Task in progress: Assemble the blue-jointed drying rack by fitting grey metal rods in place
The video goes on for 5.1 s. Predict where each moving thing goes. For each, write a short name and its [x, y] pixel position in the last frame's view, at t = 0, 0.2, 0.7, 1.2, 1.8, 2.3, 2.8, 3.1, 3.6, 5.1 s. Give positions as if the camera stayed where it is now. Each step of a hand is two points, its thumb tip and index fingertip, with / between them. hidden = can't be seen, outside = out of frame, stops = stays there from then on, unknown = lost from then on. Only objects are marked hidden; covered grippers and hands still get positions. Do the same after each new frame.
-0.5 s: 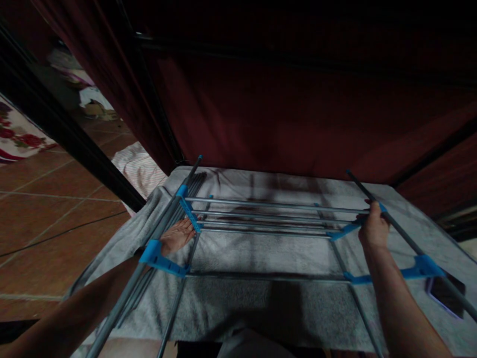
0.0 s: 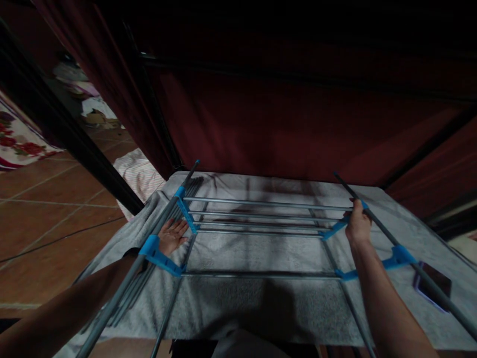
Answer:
left hand: [194, 237]/[189, 229] [193, 239]/[187, 230] [144, 156]/[140, 160] [283, 209]/[285, 213] [189, 198]/[186, 196] [189, 192]/[189, 195] stops
right hand: [358, 200]/[349, 202] [359, 201]/[349, 203] [359, 200]/[348, 202] [358, 201]/[346, 204] [345, 230]/[351, 224] [266, 208]/[260, 203] [267, 208]/[261, 203] [267, 207]/[261, 204] [267, 208]/[261, 203] [333, 233]/[331, 226]

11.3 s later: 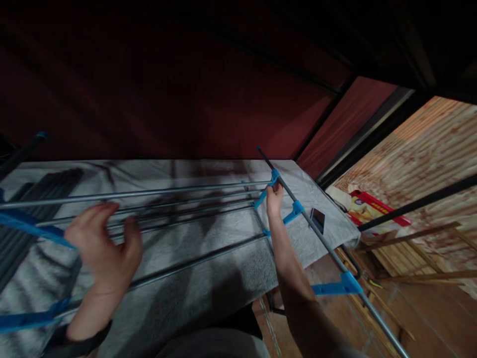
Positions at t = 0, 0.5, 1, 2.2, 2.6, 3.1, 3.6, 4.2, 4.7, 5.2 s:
grey metal rack with blue joints: [198, 228] [202, 227] [202, 227] [187, 233] [187, 234] [187, 235] [186, 236] [193, 231] stops
left hand: [154, 219]/[142, 195] [193, 193]/[203, 183] [194, 191]/[203, 184] [177, 196]/[172, 192] [175, 197]/[170, 195] [175, 196]/[171, 195] [176, 200]/[179, 189] [84, 246]/[77, 245] unknown
right hand: [268, 188]/[272, 177] [269, 181]/[268, 181] [270, 181]/[268, 181] [268, 182]/[268, 185] [267, 183]/[268, 186] [267, 183]/[268, 186] [267, 184]/[268, 188] [255, 206]/[256, 204] [252, 209]/[253, 206] [251, 211]/[252, 206]

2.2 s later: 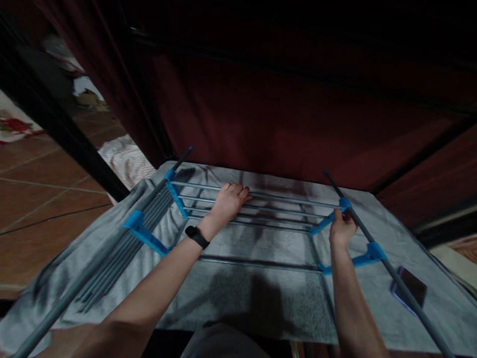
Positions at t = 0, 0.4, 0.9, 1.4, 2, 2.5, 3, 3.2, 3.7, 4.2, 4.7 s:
grey metal rack with blue joints: [250, 231] [250, 232] [249, 233] [249, 233] [252, 231] [248, 230] [250, 230] [250, 229] [253, 228] [252, 221] [249, 219]
left hand: [251, 198]/[248, 194] [250, 198]/[246, 196] [251, 198]/[247, 196] [251, 201]/[255, 192] [190, 215]/[188, 213] unknown
right hand: [337, 208]/[336, 211] [337, 208]/[336, 212] [336, 208]/[336, 212] [336, 209]/[337, 214] [315, 230]/[316, 228] [310, 232]/[311, 229] [308, 233]/[310, 228] [310, 233]/[312, 227] [312, 233]/[313, 227] [316, 223]/[315, 220] [312, 221]/[312, 219]

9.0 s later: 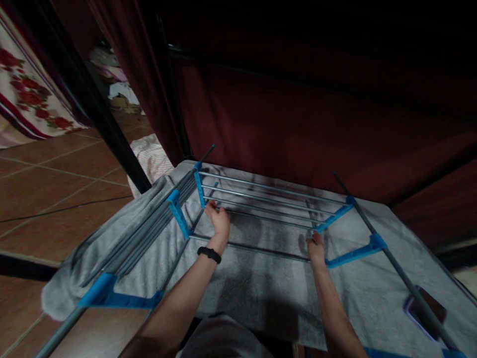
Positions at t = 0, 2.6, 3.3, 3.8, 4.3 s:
grey metal rod: hidden [228, 176] [270, 232] [268, 253] [254, 271]
left hand: [219, 208]/[215, 199] [241, 164]/[235, 165] [258, 232]/[261, 232] [263, 257]/[263, 257] [250, 277]/[253, 275]
right hand: [308, 237]/[310, 229] [289, 255]/[289, 245] [332, 258]/[332, 257] [327, 269]/[325, 267] [314, 285]/[311, 282]

